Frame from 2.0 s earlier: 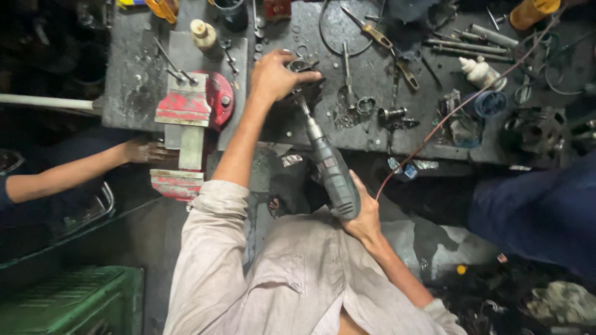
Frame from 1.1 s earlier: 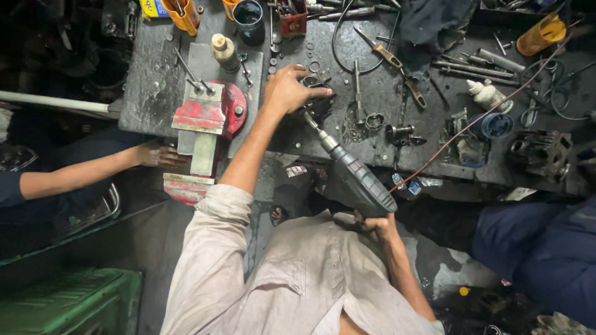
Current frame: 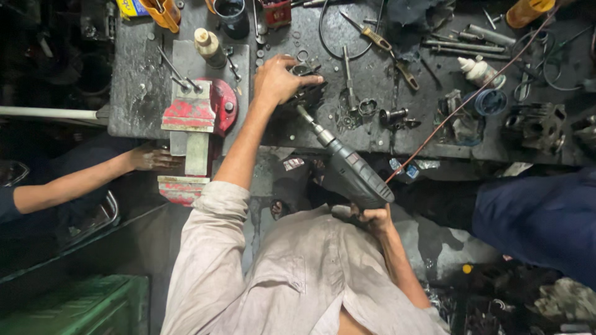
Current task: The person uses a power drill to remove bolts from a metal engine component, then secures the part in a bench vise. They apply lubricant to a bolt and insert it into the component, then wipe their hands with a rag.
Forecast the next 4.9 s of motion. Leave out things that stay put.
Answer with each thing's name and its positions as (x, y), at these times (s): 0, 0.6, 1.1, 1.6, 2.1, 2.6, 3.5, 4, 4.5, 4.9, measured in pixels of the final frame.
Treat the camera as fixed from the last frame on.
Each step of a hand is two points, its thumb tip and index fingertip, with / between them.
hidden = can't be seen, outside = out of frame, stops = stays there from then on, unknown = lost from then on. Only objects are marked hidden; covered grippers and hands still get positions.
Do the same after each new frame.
grey corded power drill: (355, 170) (346, 173) (339, 173) (342, 166) (346, 168) (352, 169) (348, 171) (343, 177) (349, 180) (348, 172)
right hand: (365, 221)/(354, 206) (352, 219)/(359, 183) (339, 214)/(357, 177) (351, 217)/(345, 198) (358, 220)/(348, 204) (364, 219)/(353, 203) (355, 222)/(351, 199) (347, 223)/(356, 184) (356, 229)/(362, 195) (357, 223)/(350, 208)

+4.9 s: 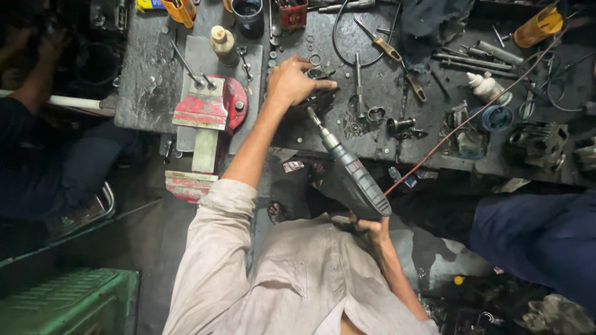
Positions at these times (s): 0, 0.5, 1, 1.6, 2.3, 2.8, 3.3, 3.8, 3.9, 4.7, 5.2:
grey corded power drill: (355, 174) (360, 177) (360, 175) (358, 178) (357, 176) (339, 185) (333, 178) (327, 181) (327, 179) (369, 180) (366, 177)
right hand: (362, 225)/(356, 210) (371, 227)/(360, 209) (369, 227)/(359, 209) (365, 228)/(356, 208) (359, 226)/(360, 200) (335, 218)/(361, 185) (340, 222)/(352, 179) (338, 229)/(345, 177) (336, 230)/(343, 176) (390, 229)/(378, 201) (377, 224)/(369, 202)

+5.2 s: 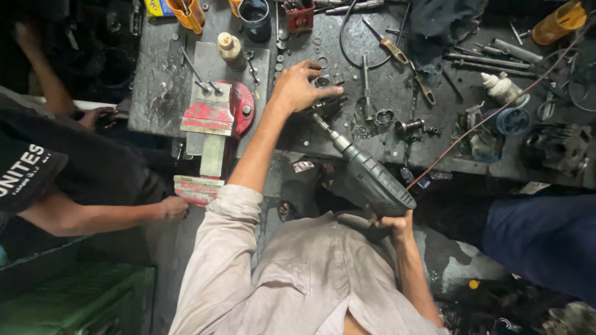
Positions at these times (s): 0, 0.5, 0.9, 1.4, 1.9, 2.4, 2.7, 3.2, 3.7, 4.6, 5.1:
grey corded power drill: (373, 177) (372, 179) (364, 175) (405, 206) (414, 198) (416, 197) (416, 202) (390, 189) (396, 142) (361, 100) (367, 183)
metal engine cylinder head: (320, 95) (322, 96) (324, 97) (309, 110) (322, 109) (318, 100) (313, 120) (318, 124) (327, 132) (331, 131) (331, 129)
left hand: (340, 93)/(320, 76) (341, 94)/(318, 78) (341, 94)/(320, 66) (305, 127)/(277, 103) (319, 122)/(297, 86) (319, 111)/(296, 98) (301, 140)/(302, 142) (304, 140)/(280, 113) (326, 144)/(302, 113) (337, 157)/(304, 112) (336, 156)/(303, 113)
right hand: (385, 224)/(376, 202) (385, 229)/(371, 207) (374, 224)/(363, 203) (408, 260)/(411, 234) (414, 253)/(411, 221) (413, 256)/(414, 222) (414, 260)/(412, 225) (403, 241)/(412, 200) (433, 178)/(413, 124) (392, 107)/(361, 88) (390, 228)/(385, 171)

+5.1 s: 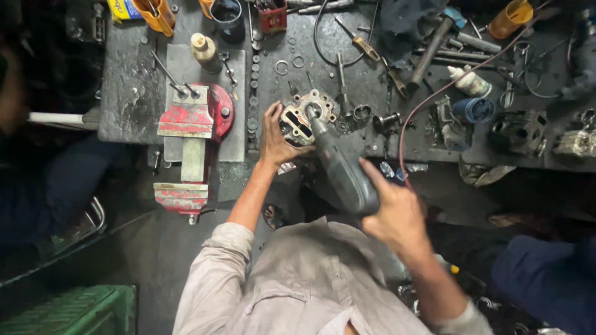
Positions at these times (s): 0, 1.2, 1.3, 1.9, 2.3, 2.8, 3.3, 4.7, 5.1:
grey corded power drill: (345, 172) (384, 60) (366, 37) (337, 157) (384, 195) (382, 204) (352, 206) (332, 187) (349, 184)
metal engine cylinder head: (307, 120) (310, 116) (309, 116) (309, 109) (301, 111) (308, 112) (301, 103) (302, 95) (301, 97)
left hand: (314, 147)/(279, 105) (308, 152)/(283, 93) (307, 151)/(280, 93) (303, 146)/(276, 89) (313, 154)/(281, 128) (322, 81)/(321, 72) (301, 61)/(295, 64) (302, 57)/(296, 61) (302, 57)/(297, 59)
right hand: (369, 214)/(362, 158) (441, 75)/(421, 57) (409, 32)/(399, 29) (369, 195)/(355, 140) (387, 248)/(389, 221) (387, 258)/(391, 231) (361, 255)/(371, 216) (337, 232)/(352, 195) (354, 231)/(363, 188)

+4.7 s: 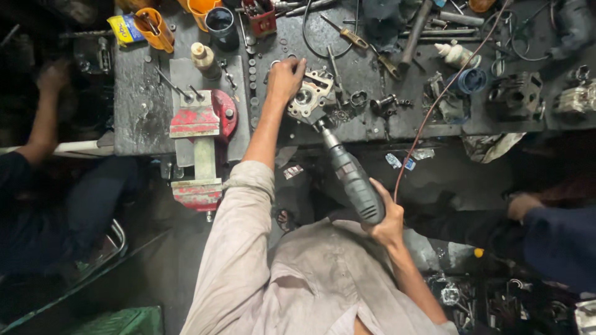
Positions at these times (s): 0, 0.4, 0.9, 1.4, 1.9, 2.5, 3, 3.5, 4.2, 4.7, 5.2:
grey corded power drill: (353, 179) (370, 173) (393, 158) (352, 184) (342, 190) (338, 193) (368, 176) (362, 176) (372, 174) (398, 154) (394, 171)
right hand: (365, 222)/(374, 182) (382, 219)/(385, 176) (423, 201)/(408, 149) (360, 219)/(371, 180) (340, 227)/(360, 192) (339, 228)/(354, 197) (389, 212)/(387, 166) (370, 219)/(379, 178) (390, 220)/(390, 171) (430, 199)/(410, 149) (415, 214)/(411, 168)

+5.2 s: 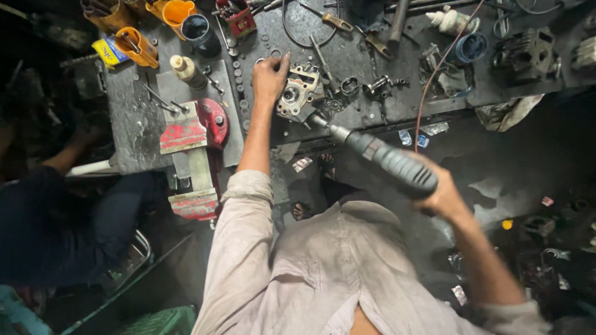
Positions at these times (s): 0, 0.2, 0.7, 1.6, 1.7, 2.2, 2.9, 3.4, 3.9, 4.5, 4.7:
grey corded power drill: (386, 160) (364, 176) (359, 181) (364, 179) (366, 179) (374, 175) (371, 176) (369, 175) (371, 174) (418, 183) (406, 178)
right hand: (412, 202)/(404, 155) (378, 222)/(383, 176) (368, 216)/(378, 180) (378, 225)/(381, 179) (380, 223)/(381, 178) (394, 224)/(383, 191) (382, 222)/(370, 199) (375, 218)/(370, 204) (389, 223)/(380, 204) (435, 234)/(413, 209) (423, 227)/(411, 204)

